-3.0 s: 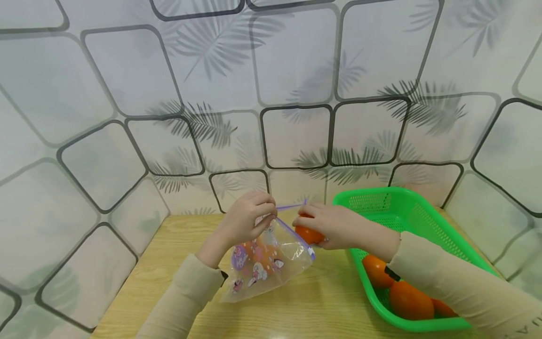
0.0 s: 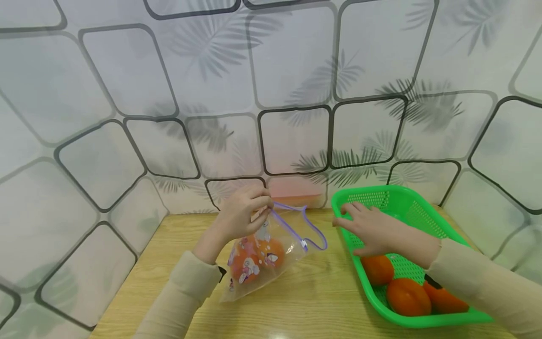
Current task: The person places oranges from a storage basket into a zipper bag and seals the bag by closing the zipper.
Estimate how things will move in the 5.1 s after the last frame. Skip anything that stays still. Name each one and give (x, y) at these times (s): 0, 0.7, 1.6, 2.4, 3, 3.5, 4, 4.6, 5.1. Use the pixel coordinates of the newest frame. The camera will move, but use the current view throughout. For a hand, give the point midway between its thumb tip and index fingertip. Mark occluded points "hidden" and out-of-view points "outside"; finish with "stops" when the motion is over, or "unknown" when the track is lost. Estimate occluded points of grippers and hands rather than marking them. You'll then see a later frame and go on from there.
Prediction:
right hand: (341, 238) (352, 241) (361, 253) (364, 260) (365, 268) (368, 270) stops

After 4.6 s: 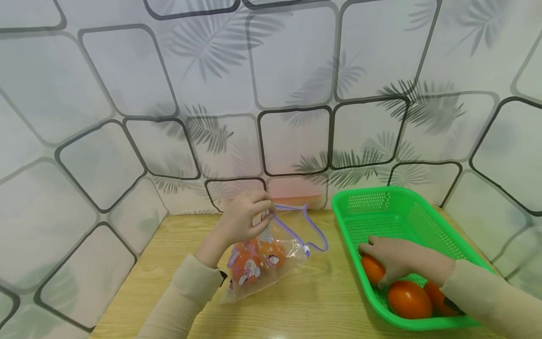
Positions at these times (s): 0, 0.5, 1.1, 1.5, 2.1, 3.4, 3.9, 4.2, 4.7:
orange: (376, 268) (377, 268) (376, 266) (377, 263) (378, 252) (373, 237) (361, 234) (357, 232) (350, 231)
right hand: (369, 270) (372, 270) (372, 267) (372, 263) (374, 254) (367, 239) (356, 237) (351, 236) (345, 232)

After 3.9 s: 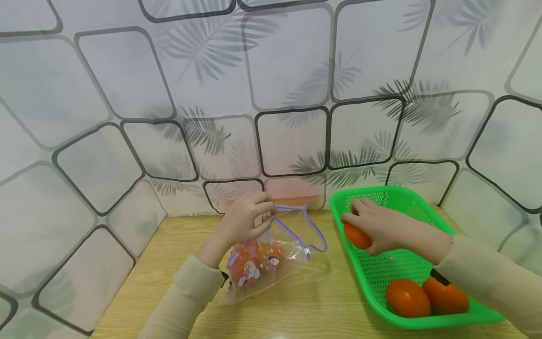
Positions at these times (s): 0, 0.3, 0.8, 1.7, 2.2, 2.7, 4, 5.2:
orange: (359, 234) (355, 232) (348, 231) (335, 228) (326, 226) (321, 227) (308, 234) (286, 249)
right hand: (355, 236) (349, 235) (343, 232) (331, 229) (323, 227) (317, 229) (304, 238) (319, 238)

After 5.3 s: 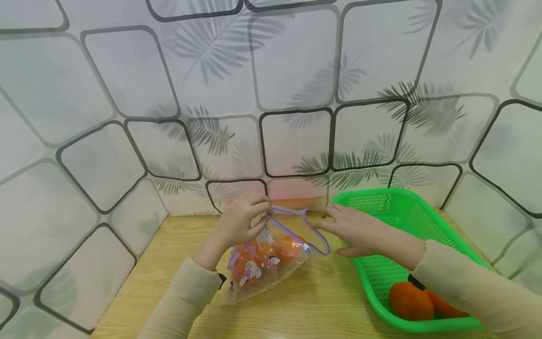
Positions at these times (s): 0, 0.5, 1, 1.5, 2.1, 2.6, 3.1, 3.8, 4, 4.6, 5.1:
right hand: (323, 240) (335, 240) (343, 241) (352, 244) (364, 247) (374, 252) (383, 265) (389, 281) (391, 286) (395, 299) (397, 305)

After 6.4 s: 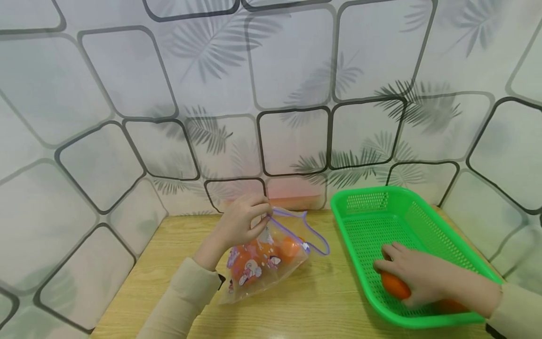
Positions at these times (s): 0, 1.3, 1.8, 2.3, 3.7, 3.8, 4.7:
orange: (398, 283) (375, 252) (362, 246) (350, 242) (331, 232) (329, 231) (313, 227)
right hand: (388, 287) (366, 254) (352, 248) (342, 245) (323, 236) (321, 236) (305, 231)

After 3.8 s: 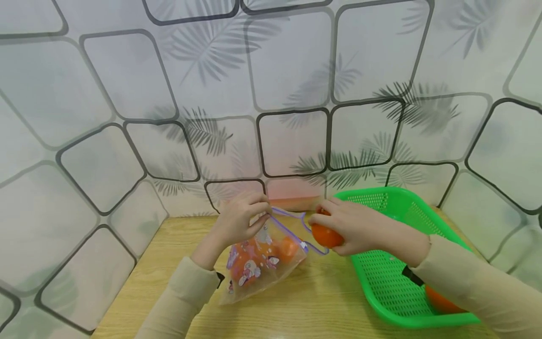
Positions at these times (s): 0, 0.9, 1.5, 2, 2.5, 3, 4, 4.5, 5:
orange: (328, 232) (312, 228) (303, 230) (293, 233) (287, 232) (278, 229) (269, 231) stops
right hand: (320, 236) (304, 232) (296, 233) (289, 239) (290, 239) (292, 238) (319, 243) (333, 243) (346, 244)

